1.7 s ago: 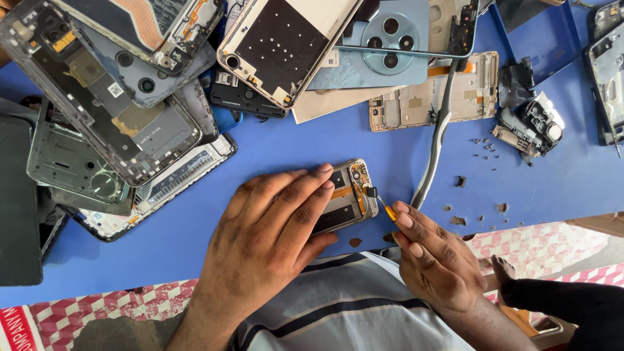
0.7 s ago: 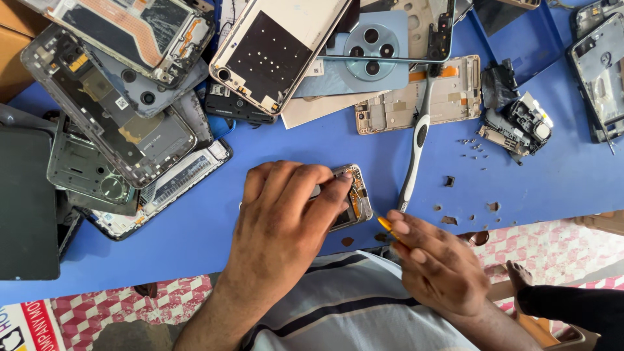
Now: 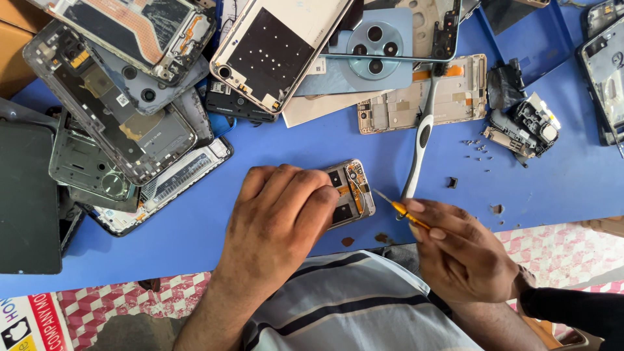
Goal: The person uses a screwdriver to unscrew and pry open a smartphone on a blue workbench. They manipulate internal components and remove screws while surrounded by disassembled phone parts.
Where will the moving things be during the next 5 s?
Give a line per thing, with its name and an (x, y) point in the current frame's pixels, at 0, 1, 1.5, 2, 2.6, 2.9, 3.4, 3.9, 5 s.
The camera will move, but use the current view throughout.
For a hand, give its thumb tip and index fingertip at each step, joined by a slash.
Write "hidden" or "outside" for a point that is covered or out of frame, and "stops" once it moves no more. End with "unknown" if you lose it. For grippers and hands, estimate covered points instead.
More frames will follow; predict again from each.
orange precision screwdriver: (413, 219) (395, 219) (385, 218) (391, 215) (388, 216) (388, 217) (393, 217) (391, 223) (400, 221)
opened smartphone with orange circuit board: (311, 201) (313, 202) (311, 202) (311, 199) (310, 200) (310, 200) (311, 201) (304, 212) (302, 213)
left hand: (333, 203)/(327, 198) (341, 215)/(326, 198) (368, 213)/(356, 181) (360, 203)/(354, 184) (360, 202)/(351, 184) (359, 202)/(349, 185) (356, 205)/(350, 185) (335, 217)/(326, 194) (345, 248)/(325, 199)
right hand: (418, 220)/(443, 220) (389, 224)/(417, 230) (379, 231)/(411, 238) (390, 223)/(421, 230) (386, 228)/(418, 231) (387, 227)/(419, 231) (391, 224)/(424, 231) (395, 227)/(421, 230) (407, 227)/(424, 220)

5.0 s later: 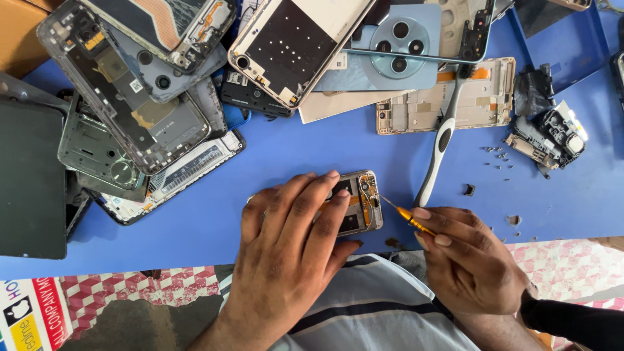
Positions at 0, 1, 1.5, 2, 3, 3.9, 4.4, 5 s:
orange precision screwdriver: (416, 224) (424, 199) (387, 196) (437, 242) (388, 233) (399, 239) (390, 233) (390, 225)
left hand: (356, 248)/(342, 196) (349, 247)/(332, 192) stops
right hand: (423, 231)/(443, 225) (416, 190)/(454, 158) (389, 207)/(407, 191) (437, 254)/(426, 225) (389, 260)/(411, 266) (404, 250)/(418, 246) (395, 250)/(403, 258) (403, 238)/(418, 247)

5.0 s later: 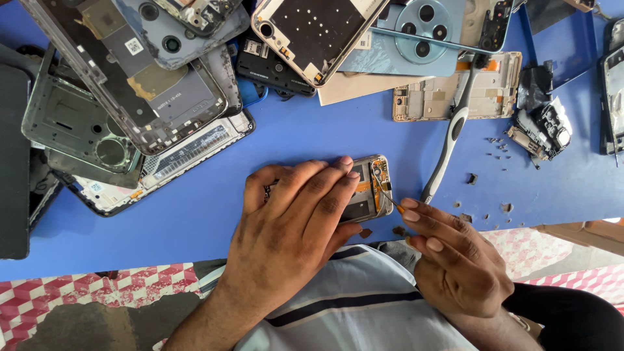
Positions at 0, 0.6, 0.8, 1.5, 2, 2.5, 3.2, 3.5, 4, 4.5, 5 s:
orange precision screwdriver: (403, 213) (403, 216) (418, 222) (413, 208) (409, 210) (411, 208) (404, 207) (410, 207) (405, 205) (407, 206) (408, 200)
right hand: (412, 226)/(435, 232) (406, 236)/(429, 225) (416, 234)/(442, 225) (412, 221)/(426, 202) (407, 213)/(422, 203) (408, 221)/(421, 204) (398, 215)/(412, 200) (409, 221)/(425, 205) (401, 212)/(416, 202) (403, 211)/(419, 198) (401, 203)/(420, 197)

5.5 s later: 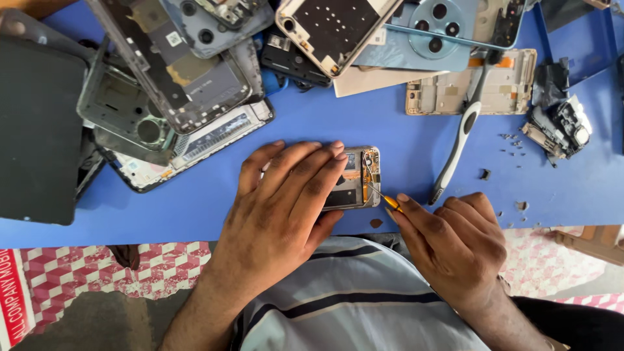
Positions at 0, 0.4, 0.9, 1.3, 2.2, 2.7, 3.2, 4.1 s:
orange precision screwdriver: (394, 205) (391, 206) (389, 202) (388, 202) (391, 219) (383, 221) (385, 222) (395, 206)
right hand: (391, 211)/(403, 196) (391, 214)/(401, 196) (386, 210)/(397, 194) (385, 207)/(397, 196) (393, 230)/(401, 213) (384, 230)/(395, 228) (386, 230)/(395, 225) (394, 215)/(404, 200)

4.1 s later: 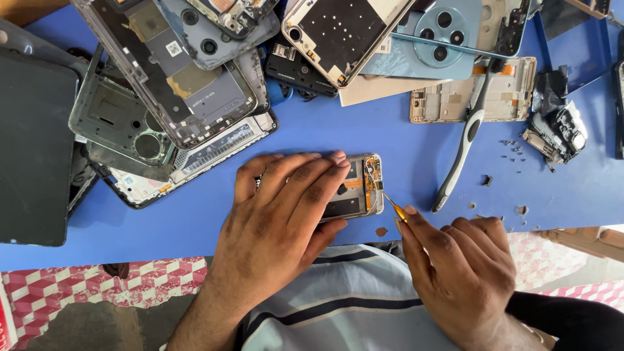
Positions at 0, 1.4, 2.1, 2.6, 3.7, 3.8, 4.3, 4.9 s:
orange precision screwdriver: (401, 214) (397, 214) (397, 196) (387, 185) (397, 190) (398, 190) (403, 197) (396, 204)
left hand: (344, 225)/(340, 163) (349, 221)/(368, 190) (348, 216)/(358, 195) (343, 216)/(351, 188) (344, 219)/(350, 194) (344, 217)/(351, 195) (346, 220)/(357, 194) (346, 221)/(369, 190)
right hand: (399, 222)/(411, 208) (394, 221)/(409, 209) (399, 210)/(409, 195) (397, 213)/(403, 195) (396, 198)/(407, 190) (397, 201)/(408, 191) (399, 206)/(414, 201) (397, 217)/(407, 204)

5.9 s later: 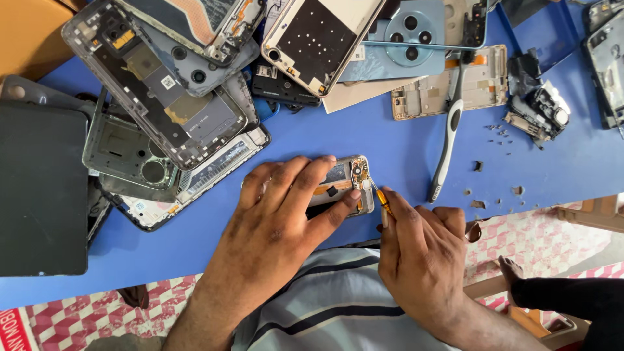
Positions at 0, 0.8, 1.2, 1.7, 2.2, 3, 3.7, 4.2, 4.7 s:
orange precision screwdriver: (383, 200) (378, 191) (379, 193) (383, 183) (385, 178) (384, 178) (382, 181) (382, 177) (383, 176)
opened smartphone with orange circuit board: (311, 191) (304, 195) (296, 192) (299, 192) (299, 191) (300, 193) stops
left hand: (328, 222)/(355, 194) (332, 223)/(347, 197) (318, 225)/(348, 198) (321, 225)/(344, 201) (320, 221)/(339, 198) (320, 221)/(337, 188) (323, 232)/(328, 178) (324, 232)/(324, 171) (322, 235)/(324, 176)
right hand: (388, 216)/(387, 189) (380, 200)/(382, 186) (379, 203)/(380, 187) (382, 194)/(385, 178) (380, 187)/(390, 171) (383, 187)/(394, 180) (385, 189)/(398, 194) (381, 182)/(391, 182) (383, 184)/(398, 184)

